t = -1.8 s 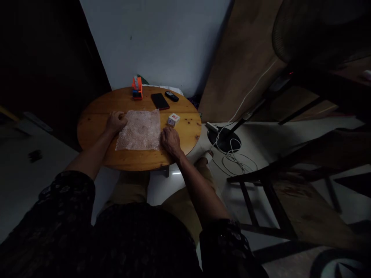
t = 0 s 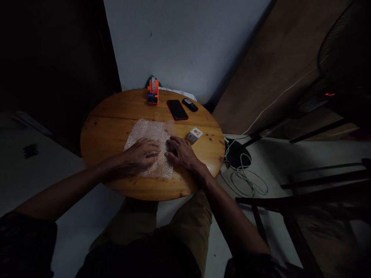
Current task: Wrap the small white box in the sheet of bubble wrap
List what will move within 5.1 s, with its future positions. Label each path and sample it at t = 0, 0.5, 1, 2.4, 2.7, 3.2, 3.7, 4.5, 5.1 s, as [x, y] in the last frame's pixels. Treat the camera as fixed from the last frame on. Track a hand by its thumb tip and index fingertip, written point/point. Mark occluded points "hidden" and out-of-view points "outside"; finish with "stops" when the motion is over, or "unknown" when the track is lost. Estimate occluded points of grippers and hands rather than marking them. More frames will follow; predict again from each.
bubble wrap sheet: [152, 145] [145, 153] [145, 153] [145, 153] [145, 153] [145, 153] [147, 148] [155, 141] [152, 144]
small white box: [194, 135] [192, 135] [150, 141] [153, 144] [153, 144] [153, 144] [152, 144] [153, 146] [155, 147]
left hand: [154, 158]/[162, 155] [169, 175]/[173, 153] [169, 172]/[172, 156] [151, 162]/[150, 136] [151, 162]/[150, 136] [132, 173]/[141, 163] [137, 160]/[139, 162] [153, 138]/[152, 131] [152, 142]/[151, 144]
right hand: [166, 153]/[166, 141] [190, 139]/[196, 128] [149, 144]/[150, 139] [153, 151]/[154, 139] [152, 153]/[154, 139] [154, 153]/[153, 139] [153, 152]/[153, 140] [161, 138]/[164, 141] [162, 142]/[164, 139]

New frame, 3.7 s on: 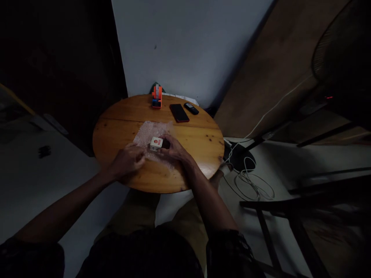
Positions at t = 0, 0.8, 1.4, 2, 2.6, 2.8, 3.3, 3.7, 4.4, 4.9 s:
bubble wrap sheet: [153, 142] [160, 137] [157, 139] [156, 134] [149, 139] [146, 139] [153, 137] [160, 142] [159, 141] [153, 134]
left hand: [143, 156]/[145, 159] [158, 137]/[157, 132] [157, 142]/[156, 144] [157, 141]/[154, 143] [138, 143]/[131, 144] [144, 144]/[138, 147] [157, 140]/[154, 139] [157, 147]/[156, 149] [160, 149]/[158, 147] [160, 148]/[160, 148]
right hand: [158, 151]/[158, 140] [165, 138]/[168, 141] [165, 141]/[168, 139] [158, 147]/[156, 145] [155, 149]/[152, 146] [154, 148]/[153, 146] [155, 146]/[153, 135] [170, 142]/[165, 130] [171, 145]/[176, 134] [159, 140]/[164, 133]

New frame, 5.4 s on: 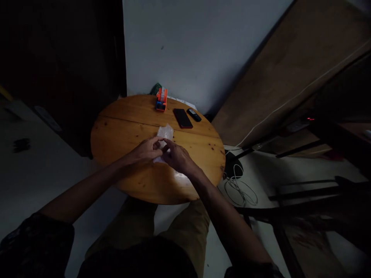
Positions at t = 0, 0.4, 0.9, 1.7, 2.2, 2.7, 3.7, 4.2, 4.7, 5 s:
bubble wrap sheet: [164, 140] [165, 142] [164, 142] [166, 141] [164, 156] [165, 153] stops
left hand: [161, 152]/[165, 140] [164, 153]/[164, 138] [164, 152]/[170, 150] [163, 151]/[165, 147] [162, 155]/[163, 150] [162, 153]/[162, 151] [167, 150]/[162, 135] [166, 148]/[162, 135] [160, 147]/[160, 136] [161, 149]/[162, 146]
right hand: [165, 155]/[160, 140] [172, 153]/[169, 135] [175, 148]/[171, 137] [165, 140]/[169, 141] [166, 164]/[163, 154] [168, 152]/[166, 153] [168, 139]/[167, 144] [168, 142]/[165, 147] [167, 140]/[164, 142] [168, 140]/[165, 140]

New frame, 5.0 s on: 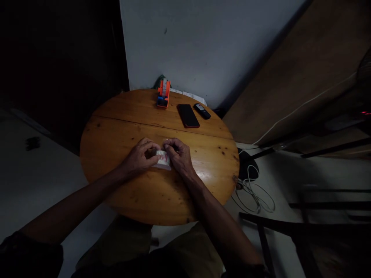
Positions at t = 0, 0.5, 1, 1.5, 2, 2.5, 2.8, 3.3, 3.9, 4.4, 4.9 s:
right hand: [166, 145]/[164, 145] [165, 154]/[161, 156] [163, 162]/[159, 158] [164, 164]/[159, 160] [163, 165]/[160, 162] [165, 162]/[161, 162] [166, 160]/[161, 161] [173, 150]/[171, 152] [169, 152]/[170, 140] [167, 154]/[166, 147] [166, 148]/[165, 137]

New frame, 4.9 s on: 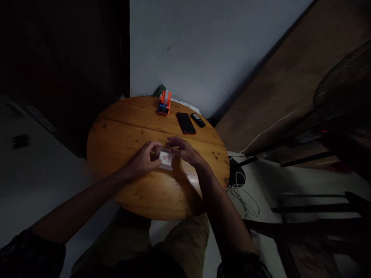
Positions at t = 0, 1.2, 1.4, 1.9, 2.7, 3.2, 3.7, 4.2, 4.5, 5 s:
left hand: [158, 160]/[161, 147] [157, 161]/[162, 157] [157, 161]/[162, 156] [160, 160]/[162, 158] [158, 161]/[162, 158] [156, 160]/[161, 155] [160, 161]/[162, 158] stops
right hand: [168, 151]/[167, 141] [166, 157]/[162, 160] [167, 160]/[163, 162] [163, 166]/[160, 162] [172, 175]/[167, 166] [172, 169]/[168, 155] [167, 166]/[162, 158] [166, 166]/[162, 158] [167, 166]/[162, 158] [166, 168]/[165, 156]

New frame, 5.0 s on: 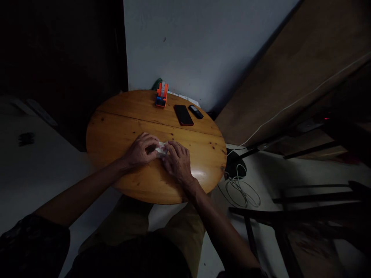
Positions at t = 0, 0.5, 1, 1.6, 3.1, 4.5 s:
right hand: [164, 157]/[163, 146] [160, 158]/[161, 145] [161, 158]/[162, 147] [160, 159]/[159, 146] [172, 152]/[170, 144] [166, 133]/[166, 134]

